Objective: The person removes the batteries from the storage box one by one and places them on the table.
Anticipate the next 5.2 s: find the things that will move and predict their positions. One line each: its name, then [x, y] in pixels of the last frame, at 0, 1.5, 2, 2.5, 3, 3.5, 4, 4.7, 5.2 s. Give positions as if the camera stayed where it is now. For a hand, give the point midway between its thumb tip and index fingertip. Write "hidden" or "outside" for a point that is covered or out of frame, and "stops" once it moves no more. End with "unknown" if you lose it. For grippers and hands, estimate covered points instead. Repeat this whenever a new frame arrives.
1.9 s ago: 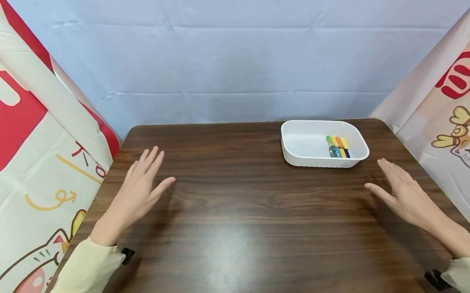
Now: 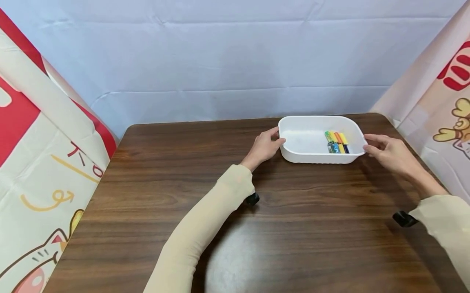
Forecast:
white plastic storage box: [322, 139] [318, 150] [316, 159] [314, 168] [310, 174] [308, 181] stops
left hand: [287, 132] [282, 144] [279, 154] [275, 163] [271, 171] [268, 179] [268, 178] [312, 185] [323, 190]
right hand: [370, 141] [366, 152] [365, 162] [362, 171] [360, 178] [359, 185] [359, 187] stops

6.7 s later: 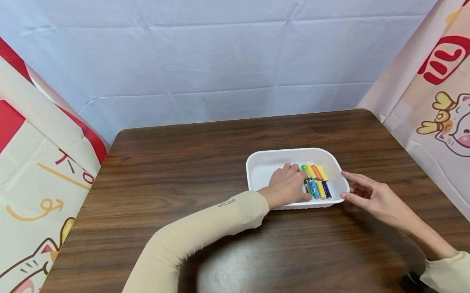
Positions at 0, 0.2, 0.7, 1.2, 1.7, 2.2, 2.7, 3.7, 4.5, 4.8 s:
dark green battery: [308, 187] [306, 185] [297, 174] [246, 160] [219, 173] [210, 180] stops
left hand: [313, 189] [313, 188] [302, 175] [253, 162] [225, 175] [215, 179] [215, 180] [218, 173] [272, 161] [294, 169]

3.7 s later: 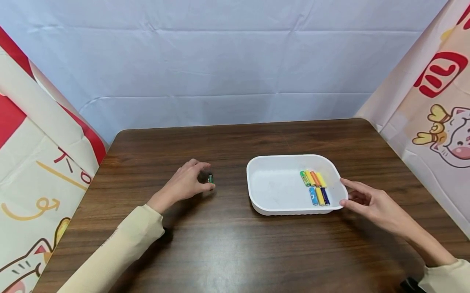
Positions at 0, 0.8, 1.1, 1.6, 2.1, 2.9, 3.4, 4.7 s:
light green battery: [305, 178] [305, 178] [305, 178] [305, 178] [305, 178] [306, 177] [306, 179] [215, 165]
left hand: [218, 176] [273, 165] [294, 174] [310, 173] [311, 179] [311, 183] [309, 184] [222, 169]

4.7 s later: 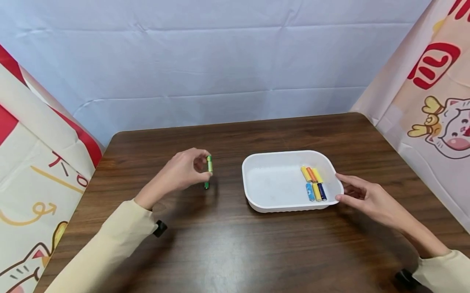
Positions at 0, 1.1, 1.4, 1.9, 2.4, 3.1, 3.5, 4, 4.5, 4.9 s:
light green battery: [209, 164] [197, 182] stops
left hand: [217, 168] [205, 181] [206, 181] [206, 181] [207, 172] [275, 166] [309, 180] [315, 189] [316, 193] [317, 195]

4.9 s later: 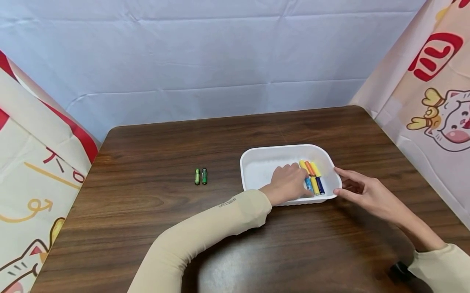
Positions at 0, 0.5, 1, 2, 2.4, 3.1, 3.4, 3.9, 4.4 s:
light blue battery: [308, 185] [308, 185] [294, 171] [187, 173] [186, 177] stops
left hand: [315, 189] [314, 189] [298, 174] [194, 174] [192, 176] [193, 178] [194, 177] [201, 163] [249, 162]

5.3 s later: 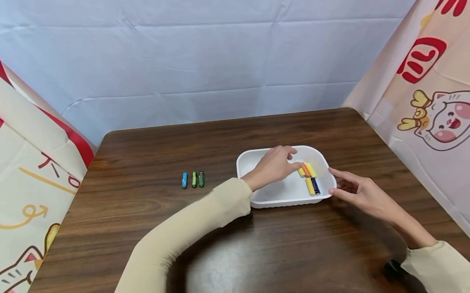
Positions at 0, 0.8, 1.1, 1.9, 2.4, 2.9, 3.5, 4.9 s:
yellow battery: [301, 171] [300, 168] [301, 167] [298, 167] [278, 160] [213, 157] [174, 175] [176, 180]
left hand: [304, 159] [304, 173] [306, 173] [304, 175] [284, 164] [221, 161] [182, 177] [181, 180]

